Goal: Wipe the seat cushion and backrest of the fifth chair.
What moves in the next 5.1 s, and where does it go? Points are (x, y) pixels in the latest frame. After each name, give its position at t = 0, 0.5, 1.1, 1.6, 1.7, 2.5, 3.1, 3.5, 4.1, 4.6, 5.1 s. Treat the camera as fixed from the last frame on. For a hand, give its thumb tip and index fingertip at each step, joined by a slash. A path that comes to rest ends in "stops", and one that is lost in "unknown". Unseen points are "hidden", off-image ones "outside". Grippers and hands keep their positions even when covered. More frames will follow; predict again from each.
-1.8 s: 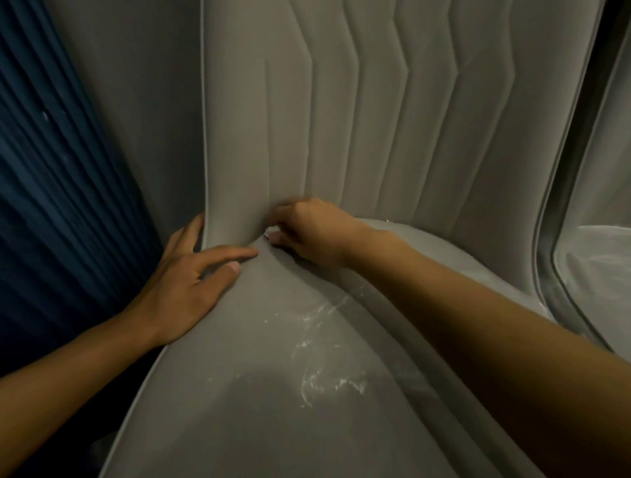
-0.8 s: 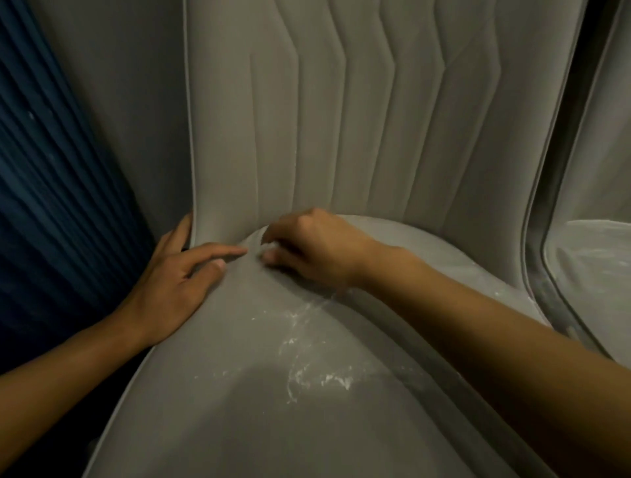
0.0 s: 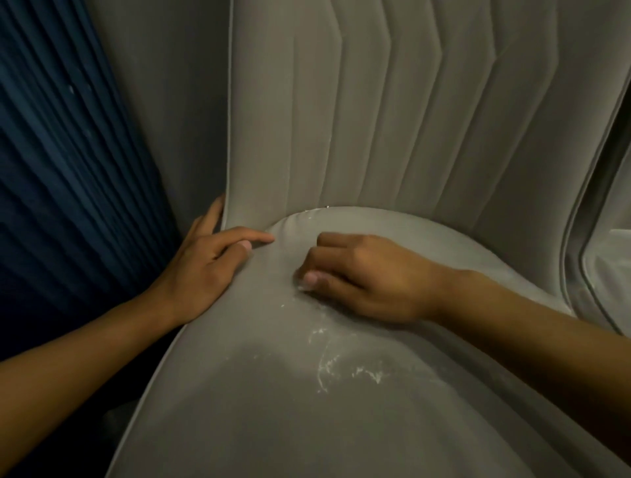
crumpled white tissue: (302, 283) (260, 244) (224, 437) (193, 476) (231, 477) outside (311, 289) (329, 251) (320, 301) (306, 368) hidden
left hand: (249, 245)/(278, 239) (245, 243)/(271, 220) (240, 247)/(269, 220) (238, 250)/(266, 218) (238, 248)/(266, 219) (241, 248)/(264, 219) (249, 251)/(260, 215) (251, 252)/(261, 216) (248, 248)/(263, 220) (239, 247)/(263, 229) (234, 242)/(265, 229)
right hand: (310, 277)/(307, 281) (271, 251)/(271, 244) (235, 443)/(216, 427) outside/(184, 454) outside/(226, 453) outside (318, 294)/(323, 279) (335, 252)/(346, 239) (289, 215)/(300, 212) (315, 380)/(316, 358) (308, 205)/(313, 203)

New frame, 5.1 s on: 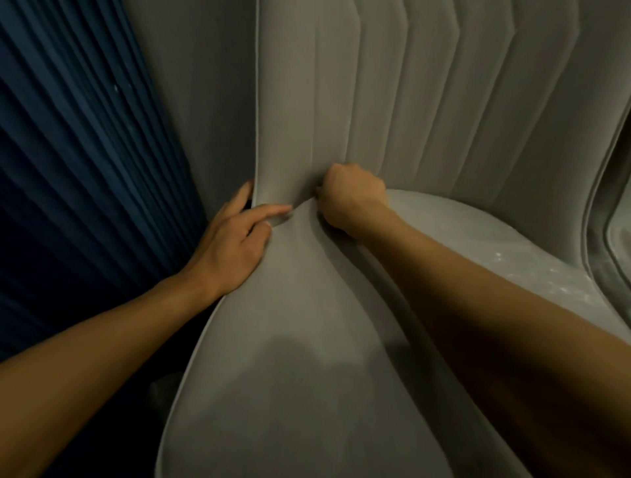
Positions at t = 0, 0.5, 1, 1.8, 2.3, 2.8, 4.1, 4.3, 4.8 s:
crumpled white tissue: hidden hidden hidden (278, 238) (204, 291) hidden (352, 263) (432, 215) (437, 273)
left hand: (264, 221)/(290, 210) (259, 222)/(284, 201) (248, 208)/(267, 185) (242, 200)/(268, 186) (243, 201)/(265, 185) (239, 200)/(265, 184) (342, 265)/(352, 254) (363, 288)/(379, 258) (364, 283)/(382, 262)
right hand: (329, 187)/(334, 185) (301, 251)/(303, 249) (307, 198)/(316, 194) (285, 232)/(287, 240) (211, 283)/(213, 285) (265, 233)/(277, 232) (353, 268)/(349, 251) (439, 223)/(434, 215) (442, 276)/(431, 266)

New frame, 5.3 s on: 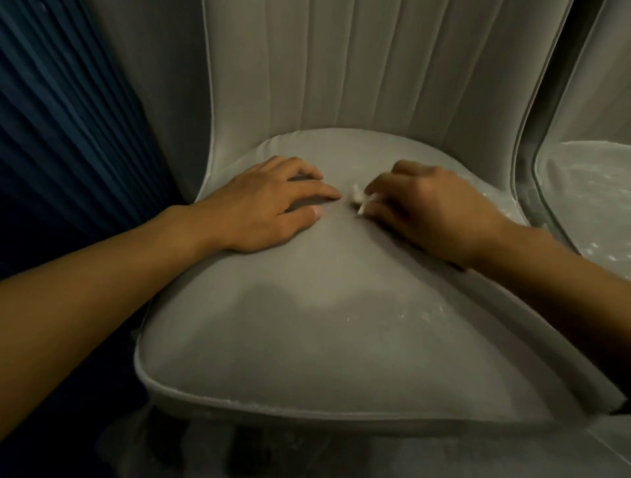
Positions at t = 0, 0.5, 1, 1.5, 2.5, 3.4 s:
crumpled white tissue: (360, 198) (306, 319) (446, 167) (443, 163) (490, 220) (523, 214)
left hand: (319, 209)/(335, 193) (323, 211)/(338, 192) (371, 217)/(385, 198) (406, 205)/(420, 191) stops
right hand: (362, 203)/(361, 194) (324, 326)/(307, 305) (448, 171)/(450, 170) (448, 167)/(451, 160) (497, 224)/(487, 215) (521, 221)/(522, 217)

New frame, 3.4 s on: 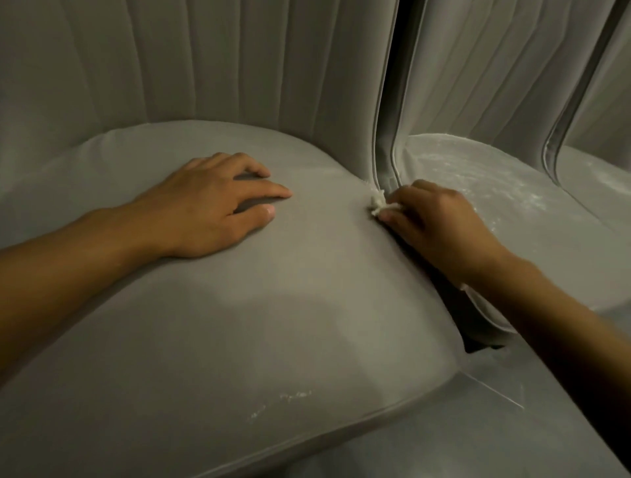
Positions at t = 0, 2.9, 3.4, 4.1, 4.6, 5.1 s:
crumpled white tissue: (382, 204) hidden outside (387, 287) (338, 168) (356, 180)

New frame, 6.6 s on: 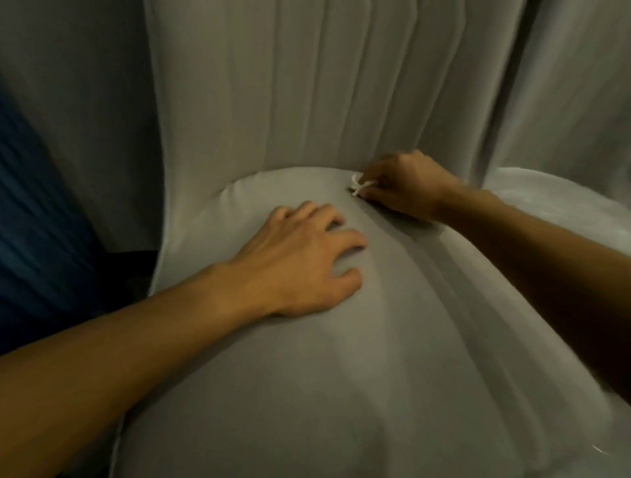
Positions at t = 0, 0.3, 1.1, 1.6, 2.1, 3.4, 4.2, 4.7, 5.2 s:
crumpled white tissue: (359, 184) (537, 217) (586, 266) (577, 281) (607, 306) (613, 312) outside outside (525, 185)
left hand: (364, 270)/(370, 237) (493, 285)/(497, 246) (522, 274)/(523, 241) (524, 272)/(521, 245) (518, 268)/(521, 239) (525, 268)/(526, 241) (526, 270)/(519, 243) (611, 276)/(557, 247) (603, 276)/(558, 245)
right hand: (361, 194)/(359, 186) (539, 225)/(532, 217) (607, 270)/(576, 269) (589, 280)/(561, 277) (623, 305)/(588, 303) outside/(596, 303) outside outside/(621, 284) (537, 192)/(526, 193)

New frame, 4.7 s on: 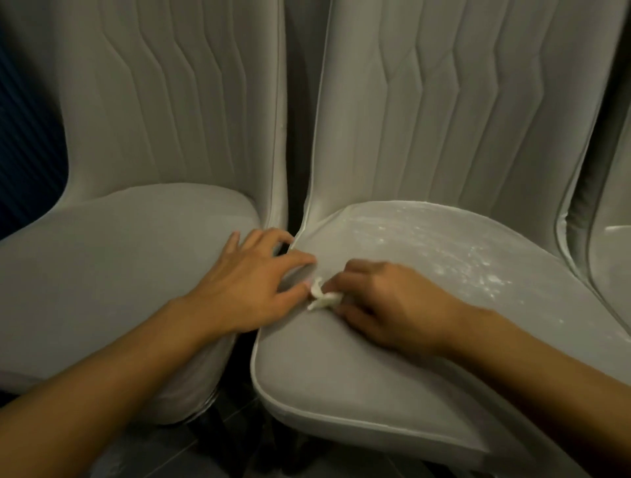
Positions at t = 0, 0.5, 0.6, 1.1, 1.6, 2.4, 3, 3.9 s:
crumpled white tissue: (323, 296) (362, 207) (342, 216) (343, 206) (315, 306) (331, 300) (342, 322) (458, 425)
left hand: (309, 282)/(313, 256) (316, 284)/(324, 257) (313, 281)/(324, 256) (310, 273)/(325, 255) (293, 276)/(310, 261) (298, 274)/(310, 262) (306, 278)/(309, 264) (373, 323)/(393, 299)
right hand: (338, 305)/(322, 292) (372, 215)/(372, 216) (350, 224)/(348, 222) (345, 208)/(345, 208) (328, 313)/(312, 304) (341, 307)/(333, 298) (347, 333)/(339, 319) (475, 452)/(446, 439)

